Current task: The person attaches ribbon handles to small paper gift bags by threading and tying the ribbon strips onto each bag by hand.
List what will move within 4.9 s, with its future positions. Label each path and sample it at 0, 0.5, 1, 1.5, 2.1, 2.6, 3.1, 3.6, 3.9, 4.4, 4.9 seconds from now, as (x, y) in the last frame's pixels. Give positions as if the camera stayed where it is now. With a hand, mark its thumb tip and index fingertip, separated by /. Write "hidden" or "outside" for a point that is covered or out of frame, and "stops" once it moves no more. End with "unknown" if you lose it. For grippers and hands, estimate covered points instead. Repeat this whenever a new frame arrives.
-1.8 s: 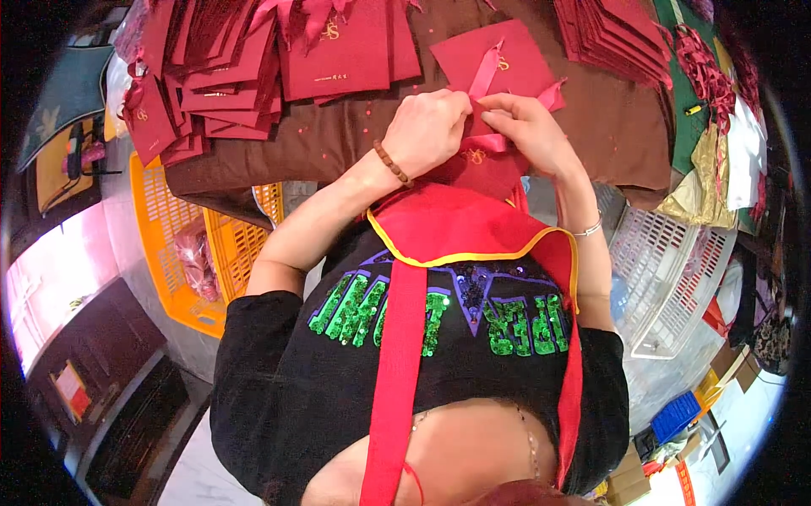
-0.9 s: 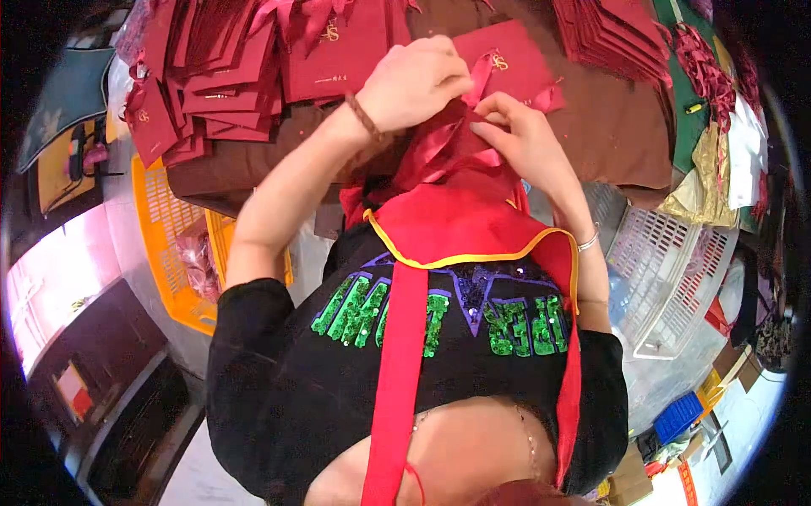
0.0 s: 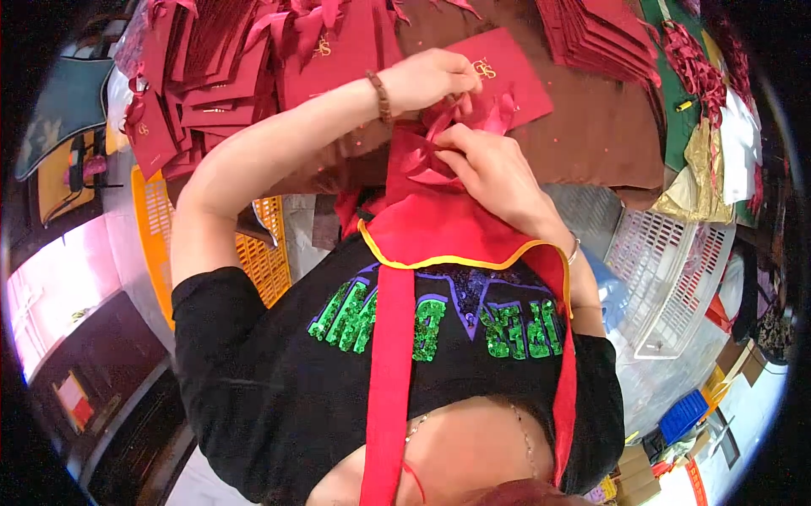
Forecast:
red paper gift bag with gold logo: (428, 164) (450, 169) (443, 145) (328, 21) stops
red paper gift bag with gold logo: (497, 78) (497, 78) (497, 78) (486, 82) (487, 88) (474, 113) (469, 149) (468, 158) (472, 164) (469, 165) (474, 160)
pink-red satin ribbon strip: (428, 152) (443, 173) (456, 114) hidden hidden hidden hidden hidden hidden hidden hidden
pink-red satin ribbon strip: hidden hidden hidden outside outside outside outside (444, 8) (455, 36) (451, 48) (407, 63)
left hand: (479, 84)/(474, 94) (510, 100)/(494, 108) (465, 1)/(470, 9) (303, 37)/outside (379, 7)/outside (459, 94)/(459, 73) (454, 39)/(470, 30) (475, 104)/(472, 96) (474, 131)/(471, 122) (467, 128)/(469, 118) (462, 130)/(459, 126)
right hand: (445, 154)/(447, 143) (478, 164)/(518, 104) (471, 154)/(506, 89) (510, 91)/(522, 60) (510, 101)/(538, 78) (506, 131)/(531, 108) (479, 137)/(493, 106) (489, 159)/(496, 131) (500, 155)/(508, 137) (514, 156)/(513, 150) (501, 137)/(494, 137)

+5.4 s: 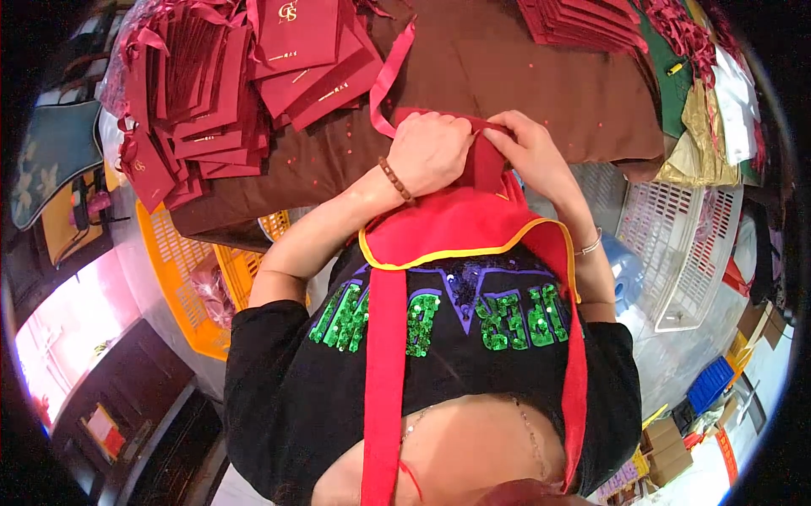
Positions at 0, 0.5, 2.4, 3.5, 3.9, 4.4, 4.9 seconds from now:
red paper gift bag with gold logo: (476, 159) (473, 165) (440, 167) (443, 158) (446, 157) stops
pink-red satin ribbon strip: (387, 78) (391, 80) (443, 135) (412, 146) (407, 139) (404, 125) (445, 149)
left hand: (469, 139)/(454, 140) (472, 135)/(458, 139) (482, 68)/(476, 68) (384, 155)/(394, 127) (339, 143)/(354, 136) (329, 102)/(312, 79) (420, 129)/(422, 120)
right hand: (491, 132)/(489, 126) (491, 139)/(492, 127) (486, 148)/(489, 137) (459, 114)/(455, 104) (455, 113)/(455, 106) (459, 116)/(455, 110) (461, 122)/(455, 112)

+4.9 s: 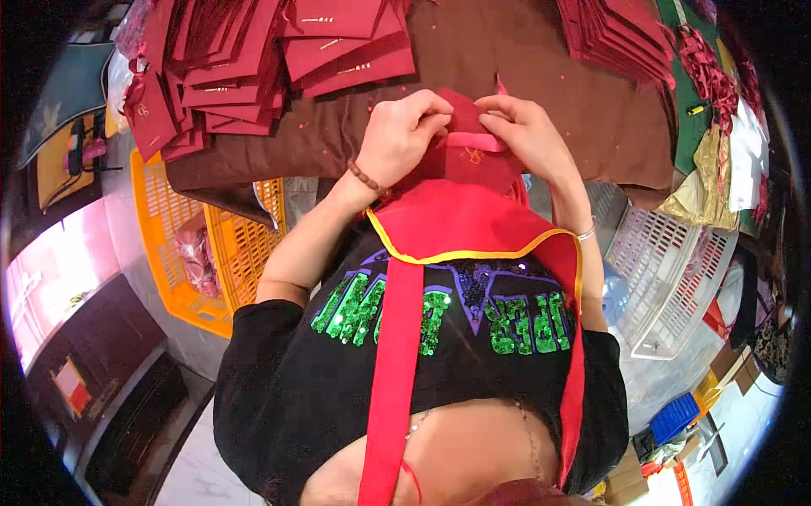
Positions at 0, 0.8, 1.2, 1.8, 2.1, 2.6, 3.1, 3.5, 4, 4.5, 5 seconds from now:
red paper gift bag with gold logo: (466, 154) (470, 155) (474, 159) (474, 159) (474, 159) (475, 161) (470, 161) (450, 157) (438, 162) (450, 154) (458, 161)
pink-red satin ribbon strip: (469, 140) (474, 136) (482, 140) (483, 144) (481, 144) (478, 146) (478, 144) (454, 145) (431, 166) (451, 157) (466, 123)
left hand: (444, 116)/(447, 108) (452, 114)/(449, 109) (466, 115)/(460, 113) (464, 119)/(458, 117) (461, 119)/(454, 118) (455, 114)/(452, 115) (459, 124)/(458, 118) (459, 98)/(455, 97) (444, 132)/(438, 132) (477, 78)/(478, 93) (492, 91)/(493, 93)
right hand: (485, 117)/(479, 107) (482, 118)/(475, 106) (484, 115)/(473, 107) (487, 118)/(475, 109) (488, 121)/(475, 111) (477, 124)/(471, 107) (478, 121)/(474, 107) (472, 127)/(471, 112) (464, 141)/(465, 128) (496, 127)/(500, 108) (477, 180)/(468, 162)

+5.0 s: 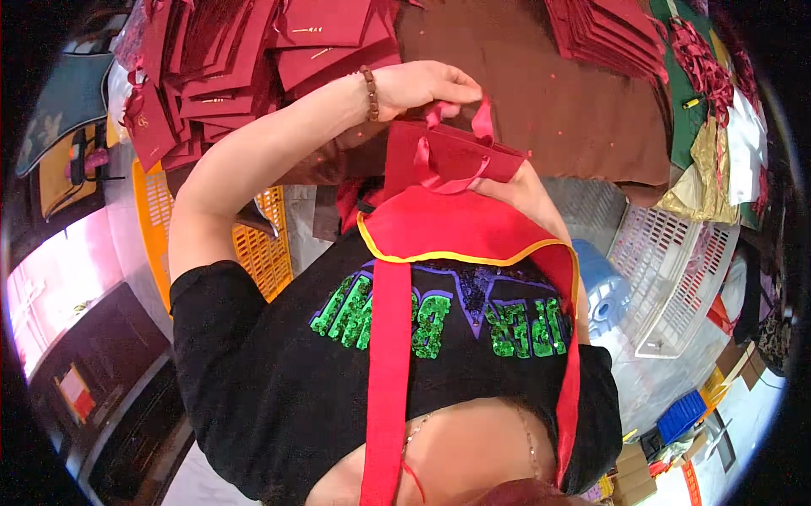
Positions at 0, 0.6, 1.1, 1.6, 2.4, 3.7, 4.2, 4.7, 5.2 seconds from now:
red paper gift bag with gold logo: (450, 164) (448, 155) (504, 148) (495, 117) (479, 127) (483, 133) (495, 140) (487, 142) (493, 149)
pink-red satin ribbon strip: (456, 126) (490, 82) (574, 47) (482, 40) (459, 55) (444, 60) stops
pink-red satin ribbon strip: hidden hidden hidden hidden outside (402, 75) (398, 82) stops
left hand: (481, 93)/(483, 95) (504, 43)/(484, 59) (516, 82)/(519, 62) (478, 73)/(462, 25) (473, 1)/outside (482, 106)/(487, 102) (497, 111)/(494, 108) (488, 101)/(485, 96) (495, 116)/(489, 111)
right hand: (470, 182)/(461, 165) (468, 178)/(457, 145) (528, 113)/(502, 101) (573, 99)/(579, 87) (519, 111)/(527, 96) (527, 109)/(511, 105) (516, 123)/(509, 116) stops

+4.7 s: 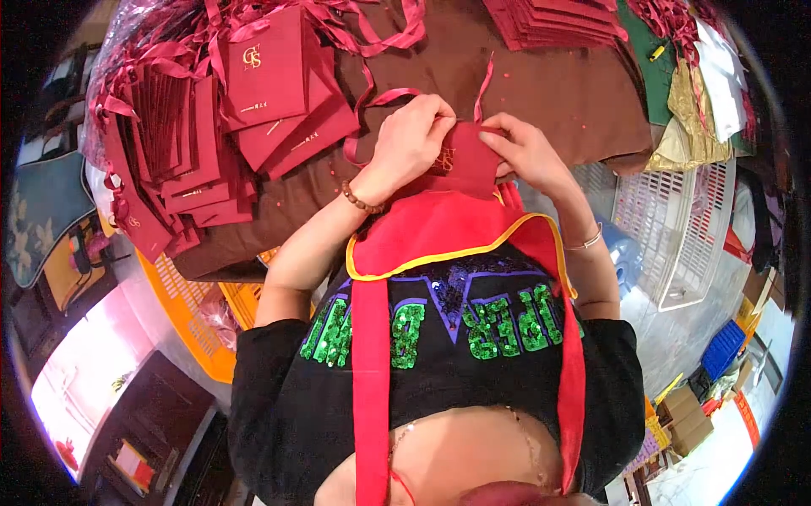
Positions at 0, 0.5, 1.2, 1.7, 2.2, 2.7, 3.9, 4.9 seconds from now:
red paper gift bag with gold logo: (459, 161) (466, 166) (475, 171) (471, 177) (456, 180) (457, 178) (434, 162) (424, 180)
pink-red satin ribbon strip: (397, 95) (397, 93) (398, 96) (394, 96) hidden hidden (448, 89) hidden
pink-red satin ribbon strip: (355, 129) (354, 132) (356, 136) (352, 137) (354, 134) (355, 135) (425, 158) (371, 155)
left hand: (449, 121)/(445, 116) (459, 134)/(453, 130) (461, 153)/(461, 147) (459, 158)/(457, 150) (465, 168)/(459, 132) (461, 147)/(452, 132) (406, 92)/(406, 81) (311, 159)/(309, 157)
right hand: (484, 136)/(480, 135) (481, 130)/(476, 131) (486, 136)/(480, 142) (481, 146)/(477, 138) (474, 152)/(472, 137) (474, 156)/(471, 141) (494, 143)/(495, 116) (421, 142)/(423, 127)

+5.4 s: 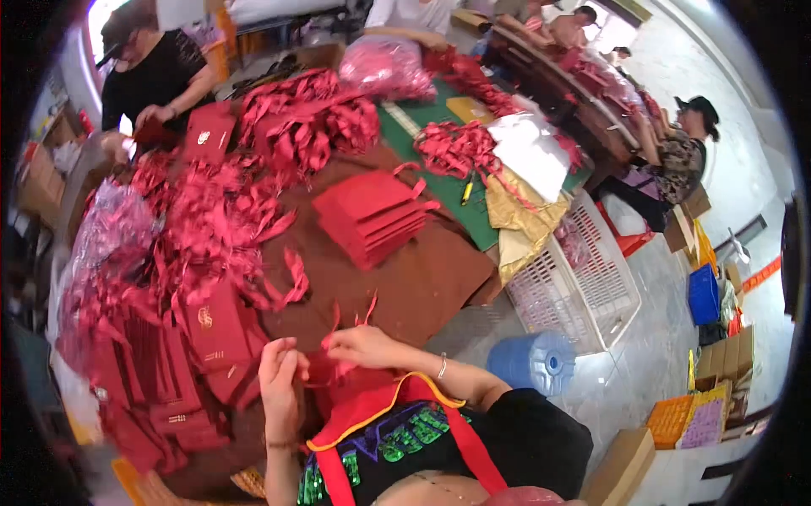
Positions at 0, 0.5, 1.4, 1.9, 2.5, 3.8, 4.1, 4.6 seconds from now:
red paper gift bag with gold logo: (352, 382) (351, 365) (353, 374) (350, 375) (335, 383) (342, 381) (340, 383) (343, 375)
pink-red satin ribbon strip: (319, 374) (341, 360) (351, 362) (341, 371) (337, 383) (330, 361) (334, 330) (339, 311)
left hand: (291, 352)/(292, 341) (318, 361)/(316, 356) (324, 355)/(320, 358) (324, 348)/(321, 345) (331, 360)/(324, 360) (341, 292)/(339, 307) (329, 275)/(325, 302) (341, 280)/(331, 304)
right hand: (332, 352)/(330, 347) (341, 334)/(336, 335) (340, 344)/(334, 341) (342, 350)/(335, 342) (343, 363)/(339, 355) (359, 375)/(351, 356) (359, 375)/(351, 356) (357, 365)/(350, 342)

